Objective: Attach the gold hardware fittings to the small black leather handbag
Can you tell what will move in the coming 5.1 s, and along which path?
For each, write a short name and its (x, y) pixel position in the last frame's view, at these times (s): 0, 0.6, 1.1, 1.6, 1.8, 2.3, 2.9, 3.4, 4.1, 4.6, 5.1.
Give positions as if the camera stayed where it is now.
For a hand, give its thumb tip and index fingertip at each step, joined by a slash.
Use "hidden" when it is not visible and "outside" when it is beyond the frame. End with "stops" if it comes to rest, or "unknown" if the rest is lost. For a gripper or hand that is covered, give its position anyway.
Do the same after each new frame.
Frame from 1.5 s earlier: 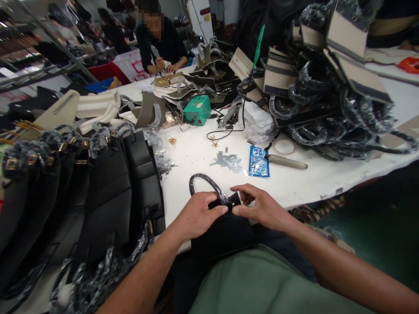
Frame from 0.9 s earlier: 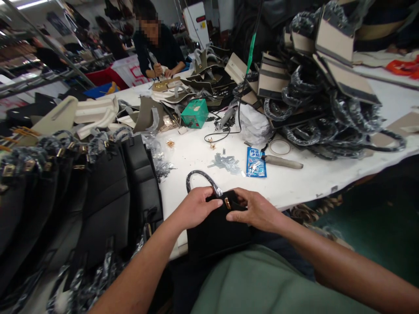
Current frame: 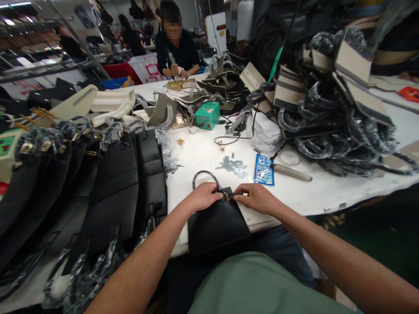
small black leather handbag: (217, 223) (214, 223) (217, 236) (216, 244) (216, 244) (222, 240) (215, 220) (211, 213) (212, 219) (208, 231) (206, 232)
small gold hardware fitting: hidden hidden hidden hidden hidden hidden hidden hidden (211, 151) (189, 207) (191, 200)
left hand: (221, 196)/(216, 198) (215, 195)/(219, 192) (221, 207)/(228, 198) (219, 212)/(223, 204) (218, 212)/(221, 206) (219, 211)/(219, 205) (196, 202)/(177, 190) (184, 186)/(195, 187) (180, 189)/(189, 186) (182, 200)/(190, 195) (193, 203)/(192, 196)
right hand: (236, 198)/(235, 198) (233, 192)/(234, 195) (227, 204)/(236, 213) (224, 209)/(230, 219) (224, 210)/(231, 222) (227, 206)/(232, 217) (223, 185)/(231, 196) (223, 155)/(226, 159) (211, 152)/(210, 153) (190, 204)/(193, 205) (194, 199)/(191, 199)

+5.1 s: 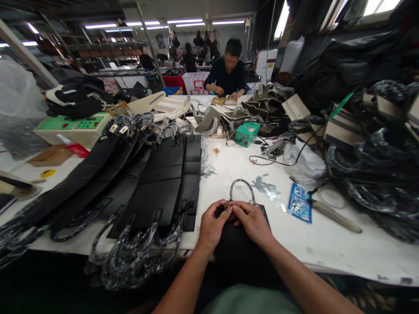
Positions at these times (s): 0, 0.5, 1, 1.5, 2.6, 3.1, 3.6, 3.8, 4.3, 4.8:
small black leather handbag: (239, 244) (240, 244) (230, 227) (238, 238) (245, 238) (244, 240) (244, 238) (244, 239) (247, 238) (253, 237)
small gold hardware fitting: (228, 207) (226, 205) (229, 210) (232, 214) (235, 209) (233, 209) (233, 208) (233, 209) (256, 205) (256, 209)
left hand: (229, 210)/(227, 203) (225, 208)/(228, 202) (230, 216)/(228, 210) (231, 218)/(229, 214) (232, 212)/(232, 208) (232, 214)/(232, 209) (231, 212)/(231, 207) (231, 212)/(231, 206) (223, 205)/(219, 201) (229, 208)/(238, 209)

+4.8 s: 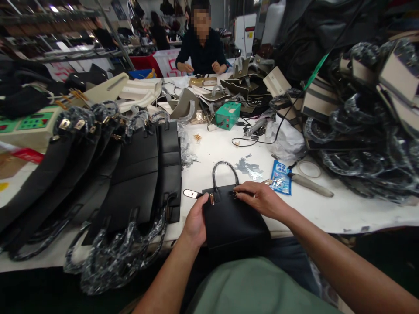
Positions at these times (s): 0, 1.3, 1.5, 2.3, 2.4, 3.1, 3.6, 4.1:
small black leather handbag: (234, 220) (228, 217) (228, 216) (229, 215) (229, 216) (222, 205) (223, 207) (222, 208)
small gold hardware fitting: (236, 193) (227, 188) (230, 185) (227, 190) (227, 191) hidden hidden hidden
left hand: (209, 196)/(219, 195) (200, 190)/(219, 188) (199, 190)/(220, 188) (202, 189)/(223, 188) (202, 189)/(223, 188) (201, 187)/(217, 185) (204, 189)/(218, 189) (204, 191)/(216, 189)
right hand: (240, 195)/(233, 192) (232, 189)/(223, 186) (233, 187)/(228, 185) (230, 191)/(223, 190) (230, 191)/(223, 189) (232, 193)/(228, 194) stops

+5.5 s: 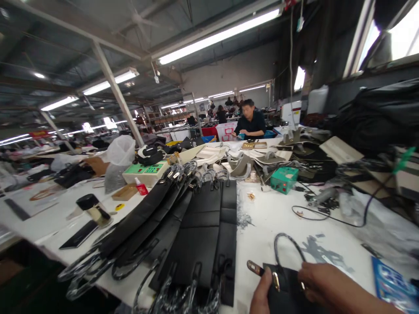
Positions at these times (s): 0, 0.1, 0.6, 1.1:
small black leather handbag: (291, 298) (300, 311) outside outside
right hand: (314, 297)/(310, 299) (314, 295)/(310, 297) (309, 289)/(304, 282) (306, 289)/(306, 289)

